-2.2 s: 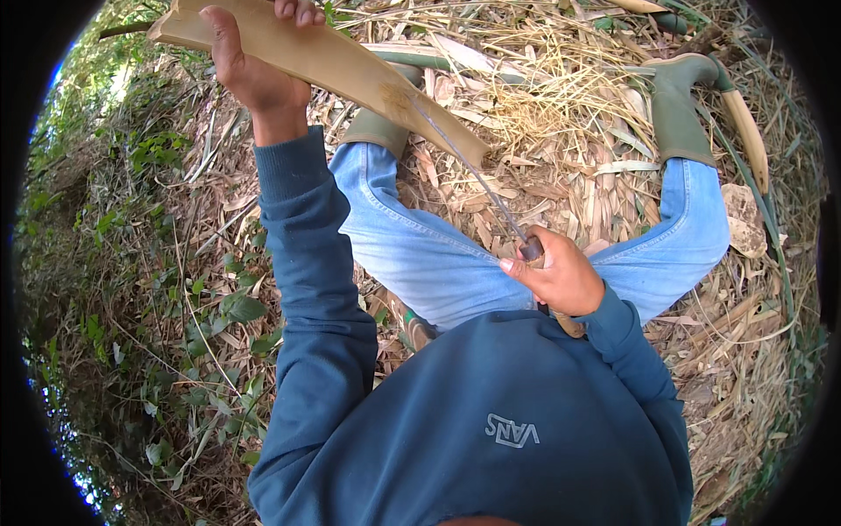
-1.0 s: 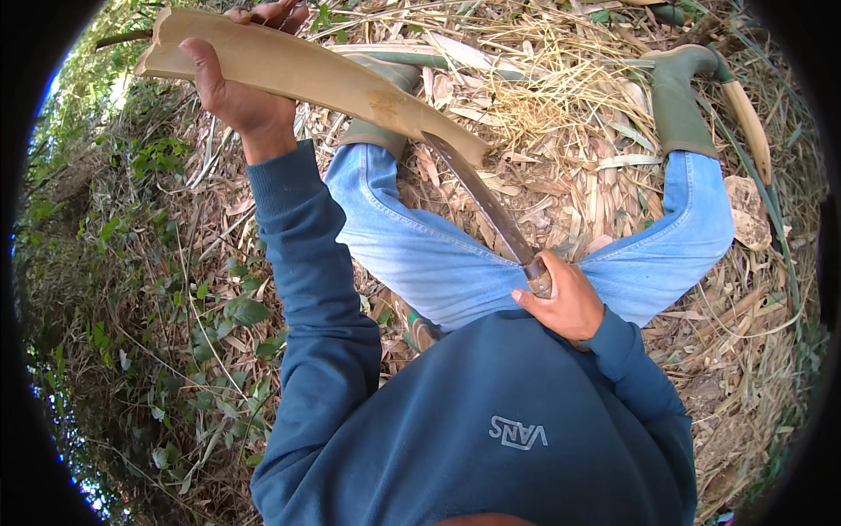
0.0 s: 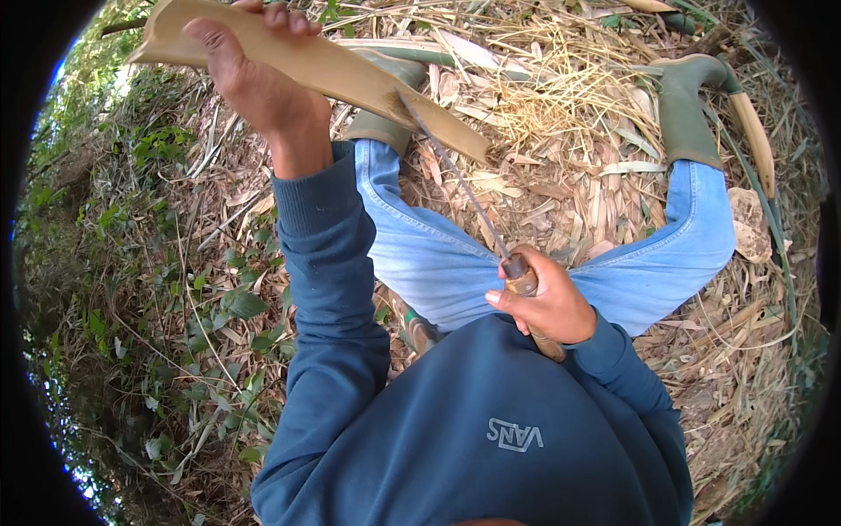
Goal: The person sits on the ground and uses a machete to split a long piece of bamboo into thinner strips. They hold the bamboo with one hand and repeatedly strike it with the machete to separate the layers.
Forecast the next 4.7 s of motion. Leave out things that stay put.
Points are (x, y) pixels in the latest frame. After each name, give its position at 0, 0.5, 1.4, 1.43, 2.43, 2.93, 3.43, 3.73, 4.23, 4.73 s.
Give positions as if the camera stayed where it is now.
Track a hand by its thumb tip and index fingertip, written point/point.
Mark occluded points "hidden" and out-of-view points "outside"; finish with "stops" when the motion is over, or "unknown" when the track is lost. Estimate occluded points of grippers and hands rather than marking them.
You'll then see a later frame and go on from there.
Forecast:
split bamboo piece: (328, 68) (364, 79) (380, 66) (376, 64) (361, 88) (349, 94) (349, 109) (342, 106) (343, 93) (294, 85)
machete with perforated blade and wooden handle: (480, 213) (541, 178) (545, 121) (521, 123) (516, 146) (521, 152) (490, 123) (471, 136) (463, 134) (473, 152)
left hand: (181, 51)/(250, 10) outside outside outside outside outside (202, 45)/(240, 30) (198, 46)/(237, 30) (199, 22)/(252, 6) (198, 43)/(263, 23)
right hand: (493, 297)/(504, 276) (559, 273)/(568, 272) (538, 211)/(548, 219) (538, 211)/(547, 217) (536, 214)/(543, 216) (534, 230)/(540, 230) (492, 188)/(494, 193) (497, 193)/(500, 200) (495, 184)/(500, 195) (497, 202)/(501, 206)

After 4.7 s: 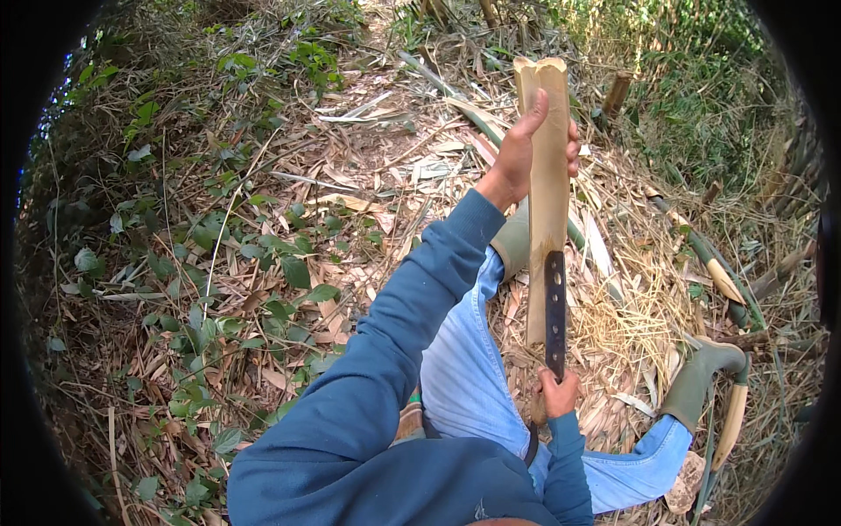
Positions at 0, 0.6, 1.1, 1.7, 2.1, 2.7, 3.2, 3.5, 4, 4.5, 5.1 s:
split bamboo piece: (549, 197) (532, 242) (496, 240) (485, 239) (481, 244) (474, 258) (488, 292) (490, 298) (495, 299) (500, 282) (521, 271)
machete with perforated blade and wooden handle: (556, 322) (566, 341) (521, 349) (513, 344) (500, 354) (515, 359) (524, 357) (536, 367) (523, 371) (547, 370) (561, 357)
left hand: (536, 90)/(572, 134) (485, 105)/(530, 136) (420, 122)/(480, 142) (401, 119)/(462, 140) (391, 136)/(443, 151) (362, 159)/(420, 166) (376, 249)/(426, 240) (377, 261)/(430, 250) (381, 260)/(435, 248) (402, 247)/(450, 244) (424, 216)/(471, 219)
right hand: (543, 367)/(541, 372) (538, 389)/(539, 396) (526, 389)/(532, 390) (522, 389)/(529, 389) (518, 395)/(528, 392) (528, 405)/(535, 401) (540, 409)/(546, 406) (554, 412)/(559, 411) (551, 412)/(556, 411) (560, 410)/(562, 410) (564, 397)/(566, 398)

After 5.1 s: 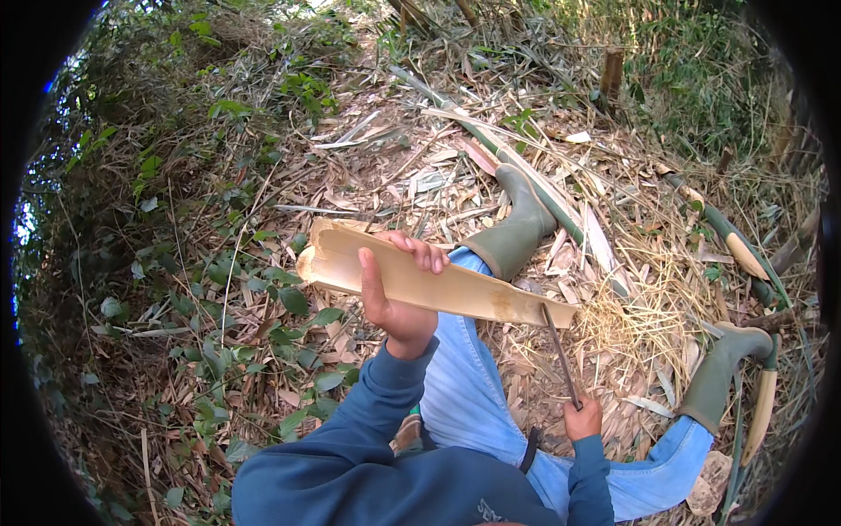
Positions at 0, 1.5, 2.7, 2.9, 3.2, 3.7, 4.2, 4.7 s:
split bamboo piece: (460, 292) (446, 230) (524, 242) (537, 261) (594, 305) (750, 418) (726, 318) (702, 383)
machete with perforated blade and wooden handle: (562, 362) (574, 351) (595, 324) (600, 335) (639, 354) (719, 411) (725, 391) (680, 401)
left hand: (353, 253)/(402, 247) (362, 172)/(388, 174) (454, 144)/(456, 112) (480, 132)/(493, 102) (651, 150)/(659, 117) unknown
right hand: (567, 403)/(571, 403) (572, 389)/(570, 403) (566, 365)/(574, 366) (568, 370)/(572, 374) (591, 383)/(594, 379) (633, 463)/(648, 438) (659, 421)/(670, 415) (672, 408)/(668, 395)

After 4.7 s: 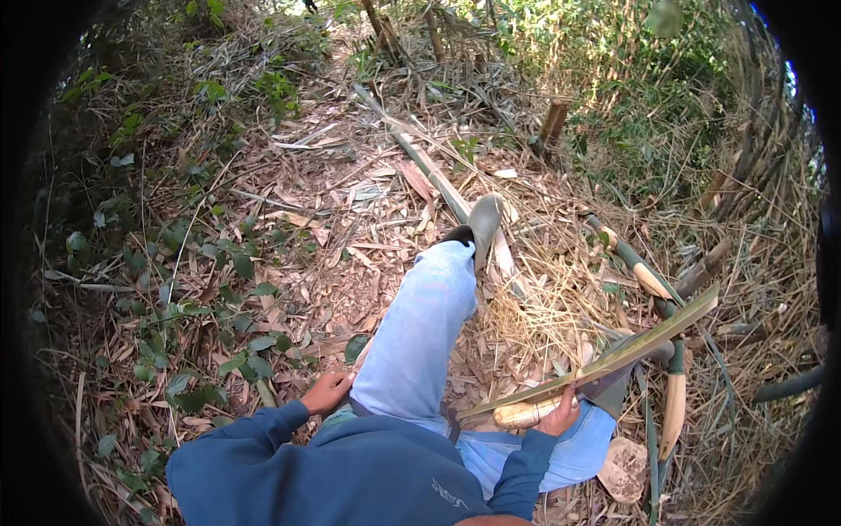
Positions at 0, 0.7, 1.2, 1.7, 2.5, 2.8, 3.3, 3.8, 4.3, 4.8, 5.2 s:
split bamboo piece: (598, 367) (603, 381) (652, 345) (666, 390) (579, 308) (566, 301) (536, 297) (546, 314) (518, 369) (497, 368) (502, 370)
machete with perforated blade and wooden handle: (578, 381) (584, 393) (621, 392) (643, 436) (717, 439) (669, 343) (615, 378) (602, 386) (599, 412) (560, 412) (553, 407)
left hand: (354, 378)/(355, 380) (338, 387)/(335, 394) (533, 333)/(538, 305) (510, 415)/(509, 406) (492, 364)/(495, 330) (484, 349)/(488, 317) (464, 343)/(492, 345) (450, 356)/(485, 376) (501, 360)/(520, 394) (471, 369)/(490, 396) (472, 391)/(478, 402)
right hand: (571, 386)/(566, 378) (577, 396)/(568, 387) (588, 394)/(577, 395) (616, 431)/(608, 426) (671, 401)/(681, 408) (618, 384)/(635, 380) (569, 405)/(576, 403) (561, 413)/(566, 413) (562, 433)/(562, 433) (525, 441)/(529, 444) (518, 438)/(521, 444)

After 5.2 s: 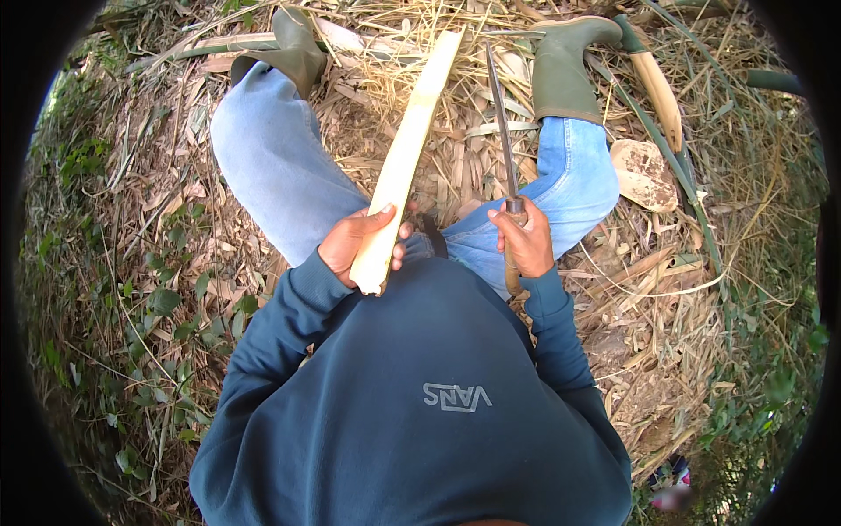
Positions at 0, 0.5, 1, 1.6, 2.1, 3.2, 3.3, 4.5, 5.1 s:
split bamboo piece: (405, 155) (444, 148) (571, 125) (618, 103) (583, 76) (462, 10) (438, 17) outside outside
machete with perforated blade and wooden handle: (506, 151) (548, 143) (721, 131) (731, 112) (731, 83) (651, 217) (650, 212) (589, 250) (582, 256)
left hand: (390, 206)/(411, 208) (381, 249)/(381, 243) (379, 219)/(386, 206) (455, 135)/(454, 93) (510, 117)/(508, 110) outside outside unknown
right hand: (492, 212)/(502, 214) (525, 188)/(525, 190) (700, 129)/(678, 121) (661, 114)/(652, 115) (646, 93)/(642, 97) (610, 239)/(608, 234) (609, 236)/(608, 231) (559, 275)/(580, 276) (561, 293)/(583, 296)

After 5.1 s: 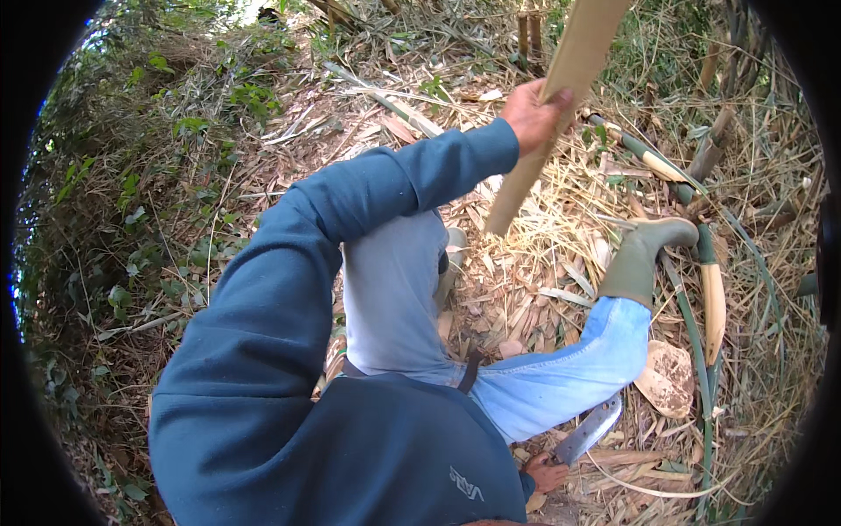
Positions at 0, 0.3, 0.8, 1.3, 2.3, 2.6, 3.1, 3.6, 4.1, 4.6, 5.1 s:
split bamboo piece: (549, 118) (495, 152) (475, 104) (488, 79) (448, 93) (443, 118) (441, 100) (460, 94) stops
machete with perforated blade and wooden handle: (585, 434) (583, 436) (581, 440) (602, 428) (689, 391) (495, 126) (486, 104) (547, 102) (530, 77) (547, 115) (553, 143)
left hand: (577, 92)/(575, 101) (521, 82)/(521, 98) (479, 88)/(479, 89) (491, 88)/(496, 93) (451, 60)/(460, 58) (423, 55)/(431, 48) (426, 53)/(436, 43) (459, 56)/(462, 56) (460, 59)/(465, 56) (457, 63)/(469, 56) (453, 58)/(460, 56)
right hand: (550, 457)/(567, 467) (551, 466)/(564, 471) (545, 460)/(560, 472) (563, 419)/(577, 428) (605, 369)/(631, 338) (471, 126)/(489, 138) (456, 163)/(480, 173) (514, 187)/(522, 173) (515, 141)/(532, 153) (544, 176)/(553, 179) (552, 199)/(562, 205)

